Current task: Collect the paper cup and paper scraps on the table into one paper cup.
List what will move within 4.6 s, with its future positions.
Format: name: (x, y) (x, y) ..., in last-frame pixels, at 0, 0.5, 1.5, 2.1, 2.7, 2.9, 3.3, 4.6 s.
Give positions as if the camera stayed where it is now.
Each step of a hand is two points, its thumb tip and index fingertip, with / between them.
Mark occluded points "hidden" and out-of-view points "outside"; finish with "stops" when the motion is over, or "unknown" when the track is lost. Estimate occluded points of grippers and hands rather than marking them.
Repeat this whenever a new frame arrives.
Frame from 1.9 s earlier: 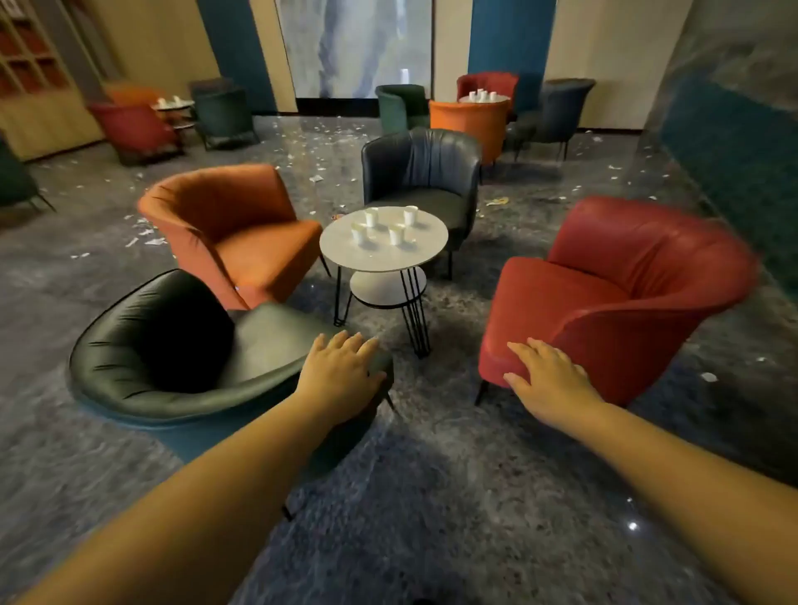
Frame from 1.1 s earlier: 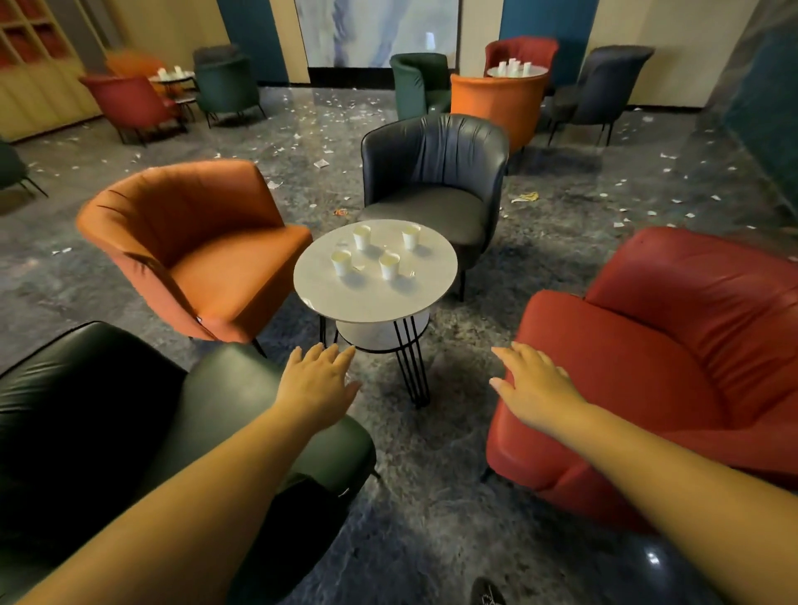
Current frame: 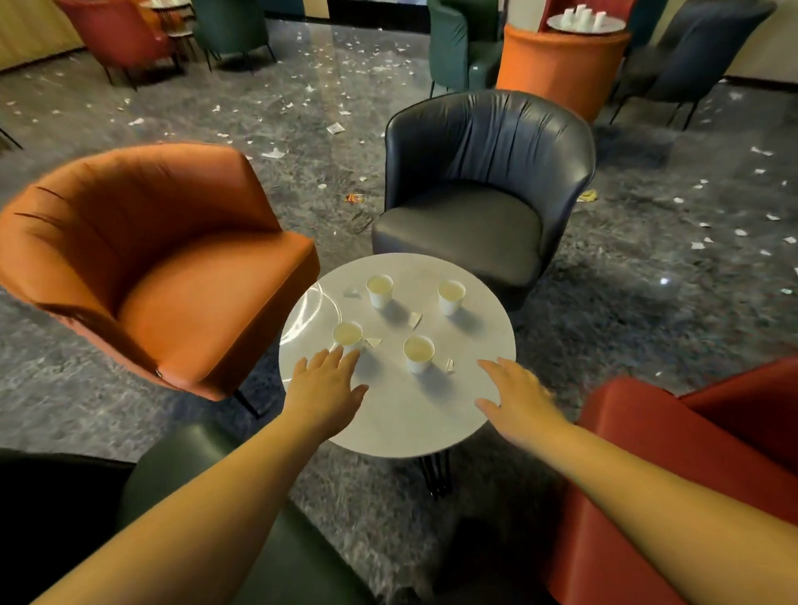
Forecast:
white paper cup: (348, 338) (348, 338) (367, 286) (381, 295) (376, 297) (382, 286) (429, 299) (428, 323)
white paper cup: (380, 292) (380, 292) (380, 292) (380, 292) (382, 300) (390, 288) (441, 303) hidden
white paper cup: (419, 353) (419, 353) (419, 353) (428, 329) (452, 293) (448, 306) (451, 322) hidden
left hand: (369, 376)/(357, 341) (364, 327)/(351, 299) (376, 293)/(372, 264) (382, 305)/(385, 276) (378, 309)/(379, 279) (391, 295)/(382, 266) (432, 312)/(432, 280) (380, 340)/(372, 341)
right hand: (477, 395)/(483, 356) (449, 331)/(450, 304) (406, 363)/(421, 333) (414, 332)/(437, 307) (438, 299)/(459, 277) (434, 312)/(454, 289) (422, 326)/(459, 295) (415, 333)/(432, 305)

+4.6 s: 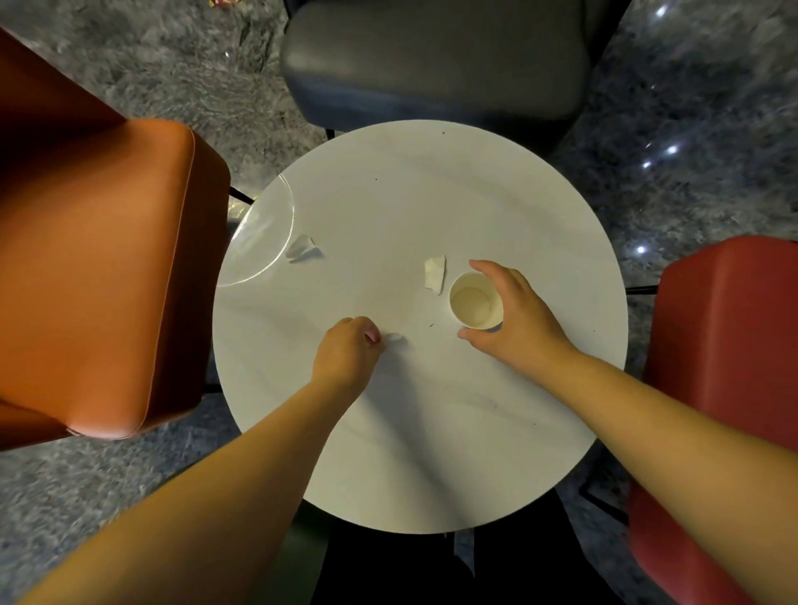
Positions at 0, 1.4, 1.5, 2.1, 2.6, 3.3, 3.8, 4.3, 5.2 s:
white paper cup: (476, 302) (455, 282) (460, 280) (514, 277) (539, 281) (613, 298) (629, 313) (676, 307) outside
white paper scrap: (301, 248) (368, 249) (415, 246) hidden hidden hidden hidden hidden hidden
white paper scrap: (434, 274) (434, 274) (434, 274) (433, 266) (490, 252) hidden hidden hidden hidden
white paper scrap: (523, 350) (523, 350) (523, 350) (523, 350) (523, 350) (521, 345) (535, 327) hidden hidden
left hand: (389, 337)/(375, 343) (367, 250)/(357, 258) (403, 251)/(398, 253) (436, 276)/(428, 247) (480, 249)/(478, 245) (525, 336)/(504, 317) (541, 328)/(539, 328) (587, 263)/(587, 248) outside/(784, 244)
right hand: (459, 331)/(473, 260) (435, 311)/(456, 240) (440, 307)/(462, 238) (492, 303)/(519, 235) (518, 307)/(542, 237) (591, 326)/(614, 256) (609, 341)/(628, 268) (650, 341)/(678, 250) outside

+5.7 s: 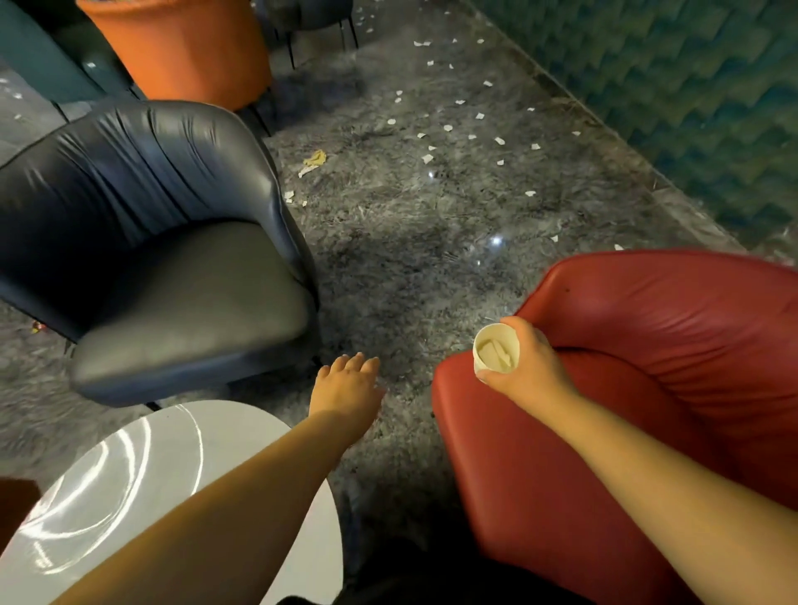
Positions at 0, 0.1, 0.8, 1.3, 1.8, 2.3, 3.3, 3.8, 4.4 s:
white paper cup: (496, 349) (491, 334) (407, 154) (389, 105) (376, 44) (351, 4) outside outside outside
left hand: (382, 380)/(374, 352) (378, 362)/(369, 335) (330, 198)/(328, 186) (329, 137)/(325, 136) (327, 72)/(321, 71) (305, 34)/(301, 35) outside outside outside
right hand: (475, 373)/(499, 322) (471, 356)/(494, 307) (392, 167)/(414, 135) (378, 114)/(394, 91) (368, 53)/(376, 34) (343, 12)/outside outside outside outside

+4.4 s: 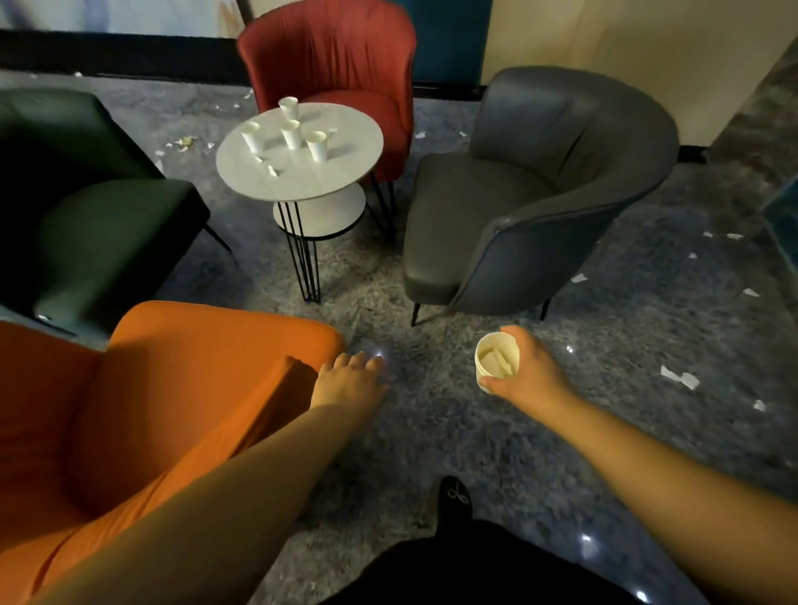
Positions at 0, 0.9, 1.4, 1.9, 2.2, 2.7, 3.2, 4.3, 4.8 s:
white paper cup: (497, 358) (394, 166) (355, 122) (339, 96) (336, 96) (331, 115) (327, 126) (328, 123) (335, 120)
white paper cup: (253, 136) (253, 136) (253, 136) (253, 136) (253, 136) (253, 136) (255, 137) (287, 119) (307, 133)
left hand: (387, 378)/(378, 351) (313, 204)/(303, 198) (285, 159)/(276, 157) (268, 124)/(259, 124) (263, 111)/(257, 109) (246, 118)/(248, 109) (252, 138)/(259, 123) (291, 121)/(285, 108) (307, 139)/(309, 122)
right hand: (479, 378)/(499, 328) (383, 178)/(393, 148) (346, 130)/(352, 107) (331, 104)/(338, 86) (327, 103)/(338, 88) (317, 120)/(337, 112) (314, 131)/(334, 121) (316, 128)/(333, 117) (322, 125)/(338, 115)

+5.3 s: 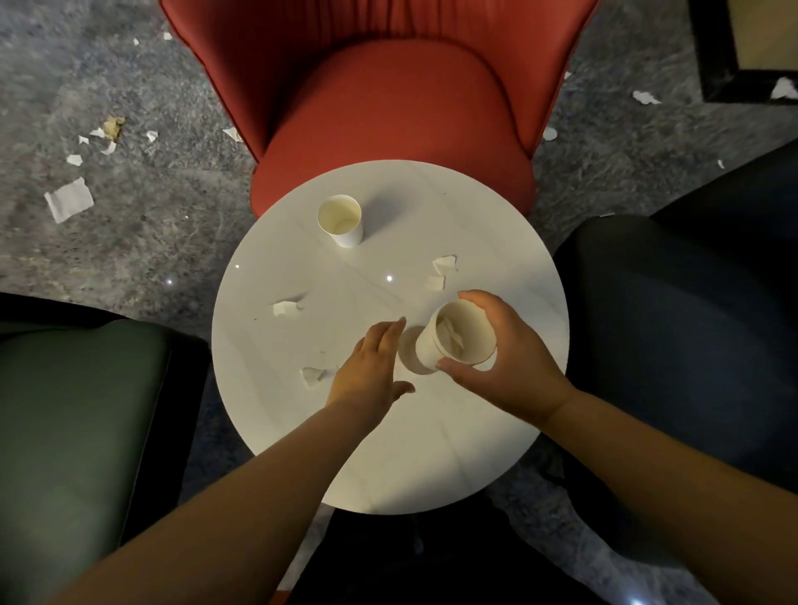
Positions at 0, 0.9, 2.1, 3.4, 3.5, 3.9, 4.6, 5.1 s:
white paper cup: (461, 334) (402, 345) (420, 287) (395, 316) (394, 315) (409, 321) (437, 344) (450, 352)
white paper scrap: (286, 307) (286, 307) hidden (296, 318) (305, 316) (395, 302) hidden hidden
white paper scrap: (356, 422) (356, 422) (356, 422) (356, 422) (356, 422) (356, 422) (352, 416) (404, 350)
left hand: (410, 380)/(395, 315) (313, 365)/(318, 351) (343, 268)/(346, 265) (294, 314)/(290, 315) (305, 309)/(294, 323) (385, 302)/(386, 296) (357, 428)/(356, 407) (410, 349)/(401, 341)
right hand: (432, 358)/(448, 297) (385, 372)/(398, 312) (385, 303)/(424, 256) (372, 339)/(395, 288) (371, 340)/(392, 289) (385, 343)/(408, 294) (416, 372)/(436, 313) (431, 378)/(447, 320)

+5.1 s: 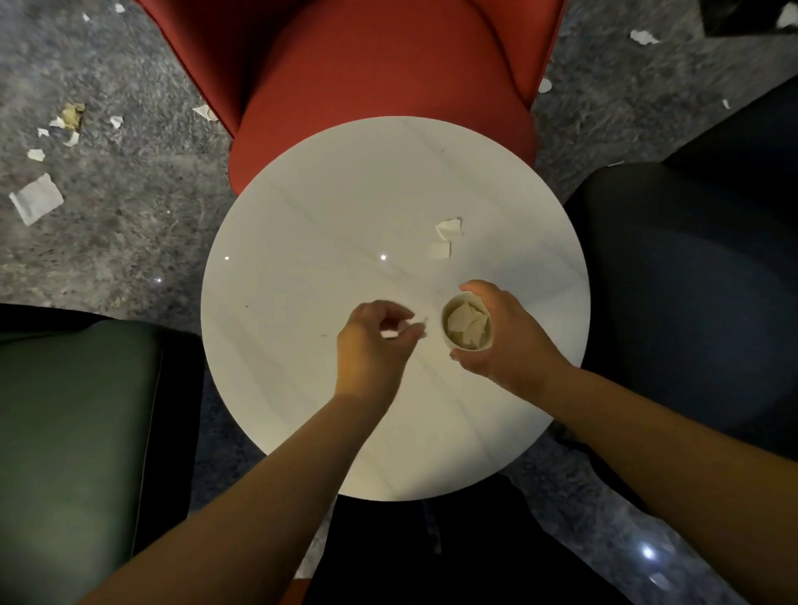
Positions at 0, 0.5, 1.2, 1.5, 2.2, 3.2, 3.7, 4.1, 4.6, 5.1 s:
white paper cup: (466, 322) (509, 299) (509, 250) (506, 243) (506, 240) (515, 243) (490, 257) (366, 269) (152, 302) (36, 276)
white paper scrap: (449, 228) (449, 228) (449, 228) (449, 228) (449, 228) (518, 223) hidden hidden hidden hidden
left hand: (422, 322)/(412, 315) (419, 269)/(413, 259) (437, 250)/(438, 240) (437, 248)/(437, 238) (440, 202)/(449, 191) (509, 214)/(514, 211) (360, 273)/(357, 262) (239, 366)/(229, 339) (66, 381)/(69, 353) outside
right hand: (447, 352)/(461, 288) (488, 327)/(508, 261) (483, 275)/(508, 215) (479, 269)/(503, 210) (479, 268)/(510, 208) (480, 264)/(516, 213) (460, 293)/(489, 227) (341, 315)/(359, 240) (115, 339)/(156, 259) (11, 324)/(30, 235)

